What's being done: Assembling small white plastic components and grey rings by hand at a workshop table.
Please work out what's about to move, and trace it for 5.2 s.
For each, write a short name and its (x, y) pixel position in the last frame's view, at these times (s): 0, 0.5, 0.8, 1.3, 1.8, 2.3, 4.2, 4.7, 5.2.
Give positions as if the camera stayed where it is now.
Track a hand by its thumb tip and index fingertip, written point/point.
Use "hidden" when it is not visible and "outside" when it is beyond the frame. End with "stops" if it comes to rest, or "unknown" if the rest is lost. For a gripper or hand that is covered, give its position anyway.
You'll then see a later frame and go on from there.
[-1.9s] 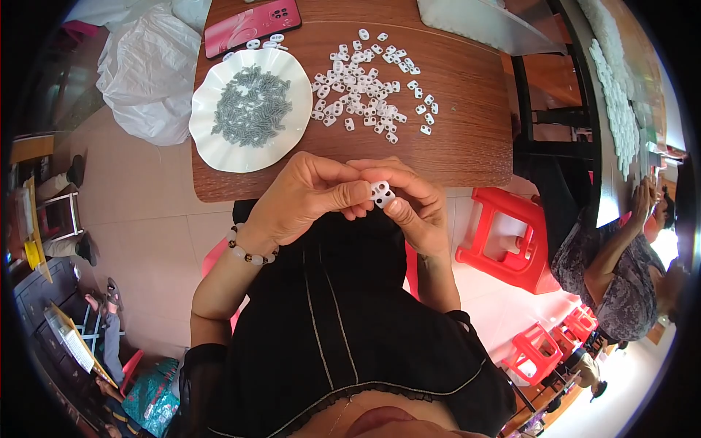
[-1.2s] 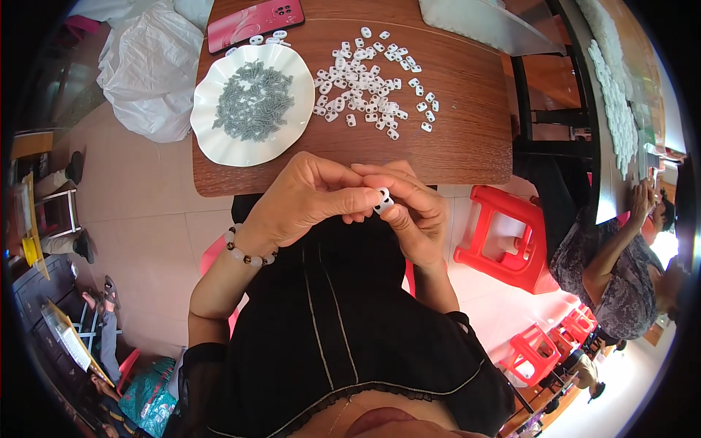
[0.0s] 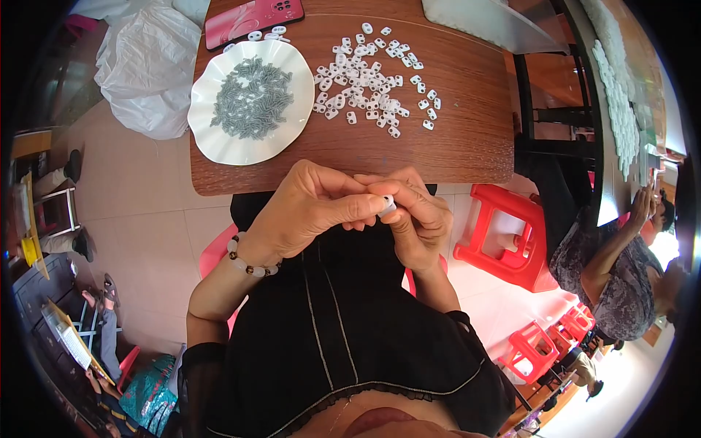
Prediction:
white oval cord-lock housing: (388, 200) (386, 198) (388, 195) (385, 182) (388, 156) (394, 143) hidden hidden hidden
white two-hole plastic insert: hidden hidden hidden hidden hidden hidden (393, 46) (381, 63) (366, 153)
left hand: (376, 200)/(380, 206) (376, 198)/(381, 205) (380, 195)/(385, 197) (374, 177)/(384, 185) (378, 155)/(385, 163) (382, 140)/(391, 152) (350, 153)/(359, 165) (352, 148)/(364, 158) (357, 150)/(364, 162)
right hand: (379, 212)/(371, 184) (377, 209)/(370, 181) (377, 202)/(372, 179) (387, 190)/(369, 161) (394, 162)/(373, 139) (402, 148)/(382, 126) (398, 52)/(402, 42) (387, 64)/(393, 63) (367, 146)/(366, 148)

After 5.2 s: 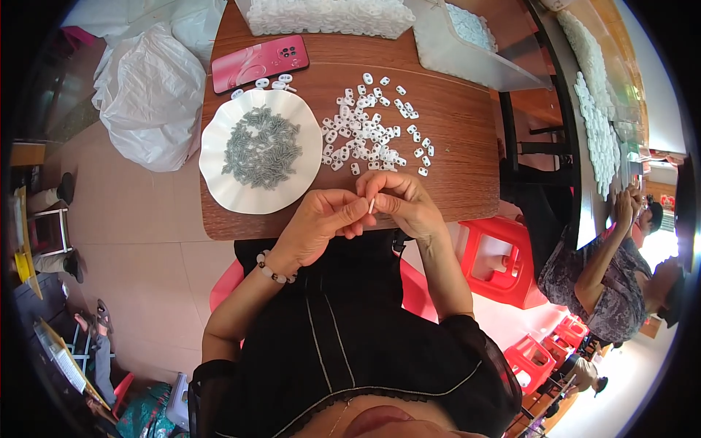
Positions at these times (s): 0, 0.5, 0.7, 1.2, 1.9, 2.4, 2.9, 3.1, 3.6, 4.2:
white two-hole plastic insert: (371, 205) (360, 199) (361, 199) (372, 201) (357, 200) (341, 180) (355, 182) (355, 183) stops
small grey metal spring: hidden hidden hidden hidden hidden (326, 169) (343, 179) (350, 183) hidden hidden
left hand: (364, 203)/(369, 212) (356, 201)/(360, 204) (360, 203)/(362, 205) (289, 167)/(283, 151) (263, 142)/(262, 142) (309, 166)/(319, 167) unknown
right hand: (373, 199)/(372, 200) (366, 207)/(363, 200) (367, 206)/(365, 202) (375, 201)/(376, 202) (362, 198)/(362, 199) (346, 182)/(345, 180) (362, 184)/(360, 183) unknown

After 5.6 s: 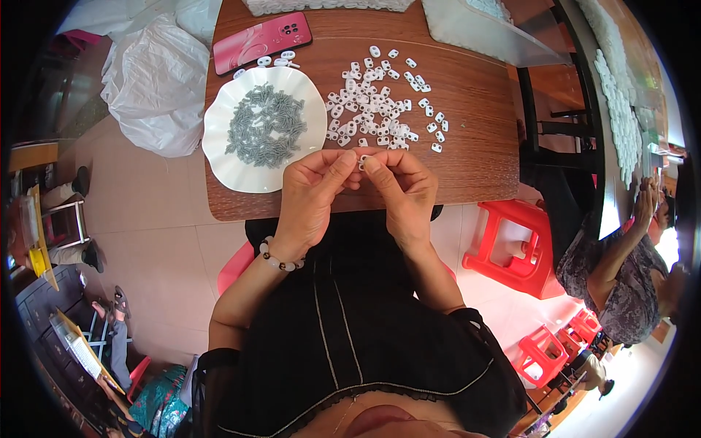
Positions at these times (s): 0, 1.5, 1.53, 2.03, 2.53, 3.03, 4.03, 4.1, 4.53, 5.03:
white two-hole plastic insert: (364, 162) (374, 175) (374, 175) (371, 173) (382, 174) (380, 175) (417, 170) (418, 172) (421, 180) (417, 167)
small grey metal spring: hidden (368, 172) (368, 172) (366, 172) (375, 174) (372, 175) (409, 168) (409, 170) (412, 179) (407, 166)
white oval cord-lock housing: (375, 50) (375, 50) (375, 50) (375, 50) (375, 50) (375, 50) (375, 50) (375, 50) (371, 46) (376, 82)
left hand: (348, 157)/(359, 155) (357, 170)/(368, 177) (358, 169)/(369, 177) (357, 171)/(369, 177) (351, 168)/(368, 174) (361, 173)/(371, 178) (359, 109)/(360, 103) (357, 80)/(357, 74) (374, 54)/(363, 45) (389, 92)/(393, 75)
right hand: (374, 163)/(367, 161) (382, 173)/(379, 175) (382, 172)/(379, 175) (380, 171)/(374, 171) (390, 171)/(389, 172) (388, 172)/(382, 172) (423, 167)/(420, 168) (426, 169)/(421, 172) (430, 177)/(424, 180) (428, 165)/(418, 165)

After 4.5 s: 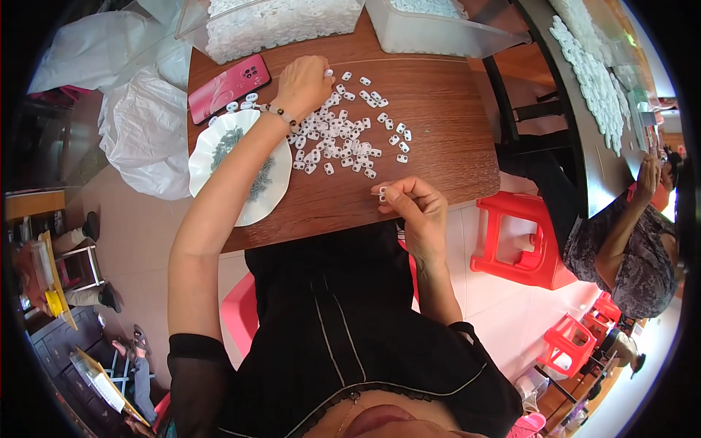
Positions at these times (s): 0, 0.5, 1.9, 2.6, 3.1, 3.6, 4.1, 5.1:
white two-hole plastic insert: (383, 194) (374, 183) (349, 216) (349, 209) (343, 215) (348, 216) (354, 214) (345, 216)
small grey metal spring: (375, 194) (365, 183) (341, 216) (342, 209) (341, 212) (341, 215) (346, 213) (336, 216)
white oval cord-lock housing: (329, 73) (325, 110) (333, 206) (336, 205) (335, 213) (333, 212) stops
left hand: (332, 80)/(322, 74) (337, 117)/(341, 99) (320, 207)/(335, 206) (324, 208)/(338, 203) (329, 221)/(338, 210) (326, 218)/(336, 209) (319, 213)/(330, 207) (321, 214)/(329, 198)
right hand: (392, 189)/(387, 193) (384, 178)/(376, 181) (358, 214)/(354, 215) (355, 208)/(356, 209) (350, 216)/(348, 215) (355, 215)/(354, 214) (360, 213)/(360, 213) (350, 215)/(350, 217)

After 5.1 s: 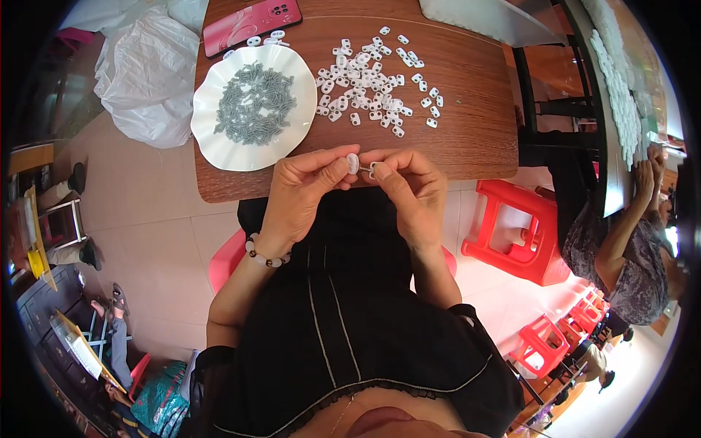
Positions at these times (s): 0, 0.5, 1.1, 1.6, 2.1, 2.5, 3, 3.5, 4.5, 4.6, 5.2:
white two-hole plastic insert: (373, 170) (371, 168) (366, 172) (365, 177) (370, 196) (373, 202) (374, 206) (374, 210) hidden hidden hidden
white oval cord-lock housing: (353, 163) (354, 165) (353, 167) (356, 174) (363, 188) (367, 194) (370, 197) (374, 202) (379, 206) (379, 203) (365, 170)
left hand: (345, 164)/(354, 149) (348, 167)/(356, 150) (346, 167)/(353, 156) (348, 173)/(357, 163) (354, 184)/(360, 182) (356, 187)/(365, 197) (363, 196)/(370, 201) (364, 202)/(372, 207) (368, 204)/(377, 213) (367, 202)/(377, 211) (350, 164)/(365, 178)
right hand: (380, 169)/(379, 172) (377, 167)/(378, 171) (374, 172)/(373, 174) (368, 179)/(370, 176) (363, 207)/(355, 166) (367, 212)/(359, 179) (367, 217)/(358, 173) (361, 219)/(354, 182) (364, 214)/(357, 186) (364, 212)/(356, 185) (366, 180)/(349, 147)

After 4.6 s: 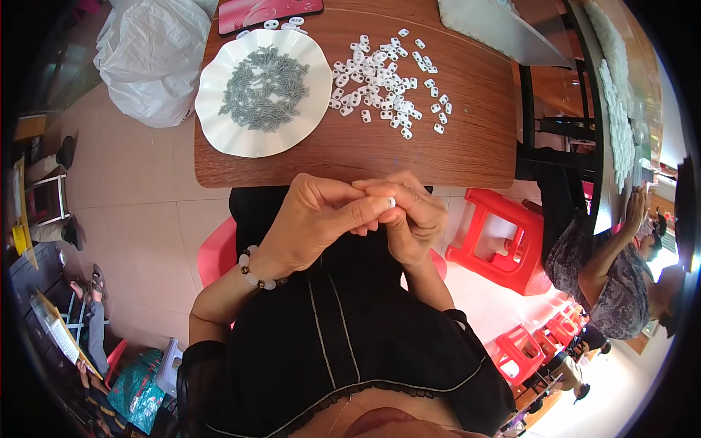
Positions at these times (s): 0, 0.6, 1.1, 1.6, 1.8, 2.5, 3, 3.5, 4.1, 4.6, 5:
white oval cord-lock housing: (391, 203) (378, 168) (381, 160) (381, 162) (382, 165) (383, 165) (387, 166) (384, 160) outside hidden hidden
left hand: (381, 201)/(387, 210) (365, 161)/(376, 177) (369, 154)/(379, 167) (368, 156)/(379, 171) (370, 160)/(380, 174) (369, 159)/(380, 173) (376, 164)/(383, 167) (372, 157)/(380, 162) (349, 153)/(363, 162) (344, 151)/(357, 164) unknown
right hand: (376, 210)/(368, 182) (378, 178)/(364, 144) (385, 169)/(368, 137) (387, 172)/(370, 140) (386, 173)/(370, 147) (387, 178)/(369, 143) (392, 184)/(375, 143) (378, 168)/(375, 144) (523, 0)/outside (397, 60)/(391, 50) (425, 46)/(415, 37)

